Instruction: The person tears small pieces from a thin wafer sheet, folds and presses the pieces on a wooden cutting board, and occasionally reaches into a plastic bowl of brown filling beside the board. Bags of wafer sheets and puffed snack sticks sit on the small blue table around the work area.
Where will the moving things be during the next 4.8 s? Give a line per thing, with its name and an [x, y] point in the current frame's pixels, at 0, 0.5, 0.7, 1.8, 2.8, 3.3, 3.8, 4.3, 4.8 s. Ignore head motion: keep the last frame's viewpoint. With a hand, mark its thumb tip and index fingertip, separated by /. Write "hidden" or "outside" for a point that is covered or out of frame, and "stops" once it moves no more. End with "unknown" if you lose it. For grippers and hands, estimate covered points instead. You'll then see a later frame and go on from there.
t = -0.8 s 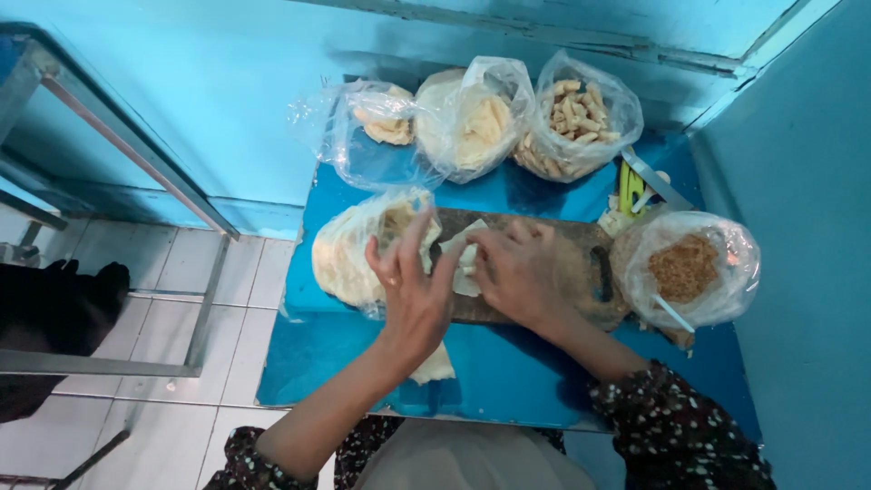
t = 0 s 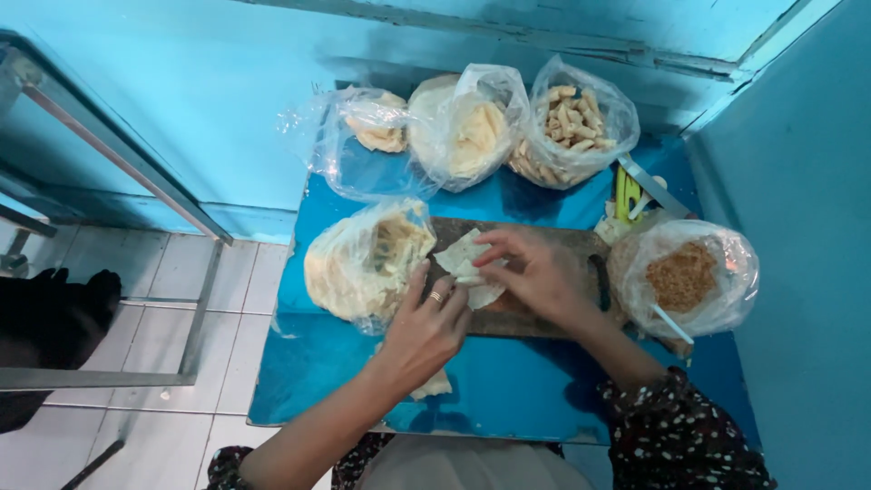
small rolled wafer stick: [470, 280] [549, 182] [630, 73] hidden hidden hidden hidden hidden hidden
pinch of brown filling: hidden hidden hidden [679, 271] [471, 291] [471, 296] hidden hidden hidden
left hand: [454, 321]/[455, 307] [459, 313]/[461, 301] [465, 314]/[467, 303] [438, 310]/[439, 277] [432, 311]/[435, 289] [450, 304]/[446, 297] [454, 315]/[466, 284] [462, 302]/[461, 294] [456, 314]/[453, 295]
right hand: [486, 269]/[480, 236] [560, 179]/[562, 160] [638, 76]/[661, 56] [675, 270]/[711, 229] [500, 304]/[478, 278] [498, 297]/[495, 261] [505, 295]/[494, 258] [482, 302]/[481, 261] [486, 325]/[480, 275]

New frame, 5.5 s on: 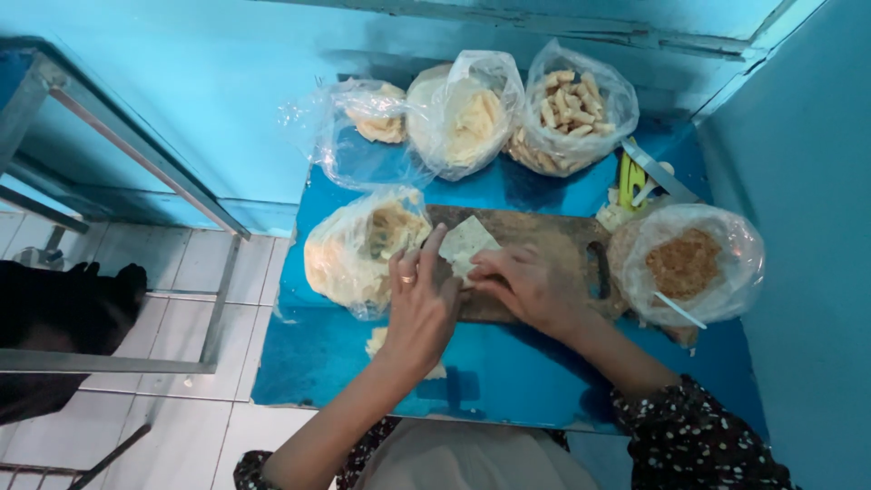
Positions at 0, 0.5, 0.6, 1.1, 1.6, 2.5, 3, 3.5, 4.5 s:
thin pale wafer piece: [465, 283] [471, 287] [470, 286] [464, 285] [466, 283] [464, 275] [461, 272] [480, 270] [473, 347]
left hand: [456, 290]/[453, 281] [461, 301]/[463, 273] [461, 301]/[461, 275] [462, 305]/[462, 296] [457, 295]/[459, 276] [452, 266]/[450, 229] [420, 264]/[431, 231] [466, 280]/[472, 257] [423, 269]/[425, 245]
right hand: [482, 289]/[479, 265] [480, 302]/[482, 274] [481, 297]/[481, 272] [475, 290]/[477, 271] [479, 296]/[481, 282] [475, 272]/[473, 257] [483, 287]/[469, 265] [496, 274]/[490, 228] [481, 348]/[452, 330]

